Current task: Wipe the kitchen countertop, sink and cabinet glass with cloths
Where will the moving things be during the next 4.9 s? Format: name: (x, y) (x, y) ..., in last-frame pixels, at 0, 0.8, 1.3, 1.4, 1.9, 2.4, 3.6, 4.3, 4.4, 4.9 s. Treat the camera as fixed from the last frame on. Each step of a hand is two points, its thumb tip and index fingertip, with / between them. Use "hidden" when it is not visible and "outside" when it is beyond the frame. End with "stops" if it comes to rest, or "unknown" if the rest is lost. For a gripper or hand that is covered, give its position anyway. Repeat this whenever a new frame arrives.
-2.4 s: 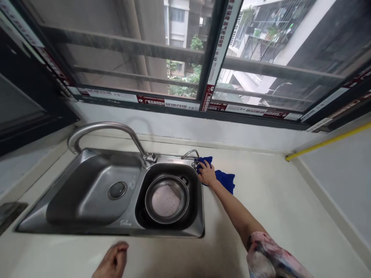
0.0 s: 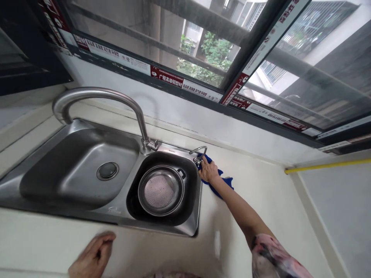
blue cleaning cloth: (216, 176) (216, 179) (218, 178) (218, 175) (218, 175) (218, 176) (219, 190) (221, 184) stops
right hand: (199, 170)/(201, 161) (197, 173)/(201, 163) (203, 173)/(204, 161) (203, 169)/(204, 158) (202, 165)/(204, 158) (201, 166)/(204, 158) (203, 186)/(202, 178) (207, 164)/(203, 156) stops

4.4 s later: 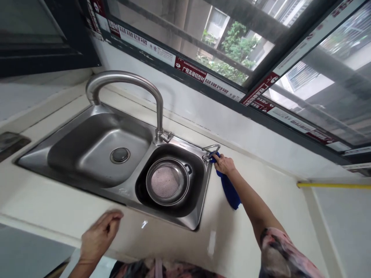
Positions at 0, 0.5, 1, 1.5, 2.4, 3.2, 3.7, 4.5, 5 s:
blue cleaning cloth: (227, 184) (228, 184) (226, 188) (226, 200) (229, 185) (226, 189) (226, 203) (219, 228) (216, 232)
left hand: (115, 218)/(120, 216) (115, 218)/(121, 216) (115, 219)/(120, 216) (115, 219)/(121, 215) (116, 218)/(121, 216) (115, 218)/(121, 215) (117, 219)/(123, 214) (119, 221)/(125, 218) (121, 221)/(127, 218)
right hand: (215, 162)/(213, 154) (214, 164)/(213, 155) (212, 176)/(210, 166) (209, 200)/(205, 187) (216, 162)/(213, 156) (212, 179)/(210, 170) (208, 202)/(205, 190) (200, 239)/(199, 220) (204, 239)/(201, 223)

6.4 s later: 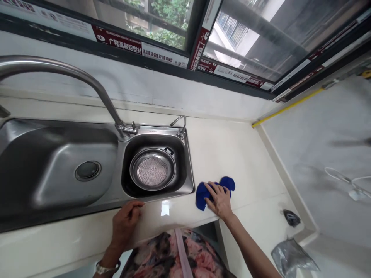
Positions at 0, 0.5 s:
blue cleaning cloth: (213, 192) (200, 194)
left hand: (135, 208)/(141, 206) (81, 236)/(89, 230)
right hand: (208, 197)/(205, 184) (187, 194)/(187, 192)

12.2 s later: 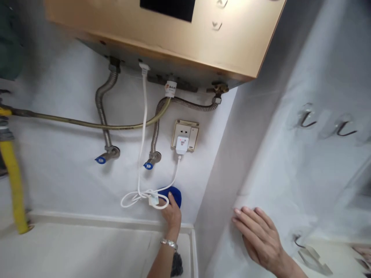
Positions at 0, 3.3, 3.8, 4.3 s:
blue cleaning cloth: hidden (138, 232) (159, 229) (195, 216)

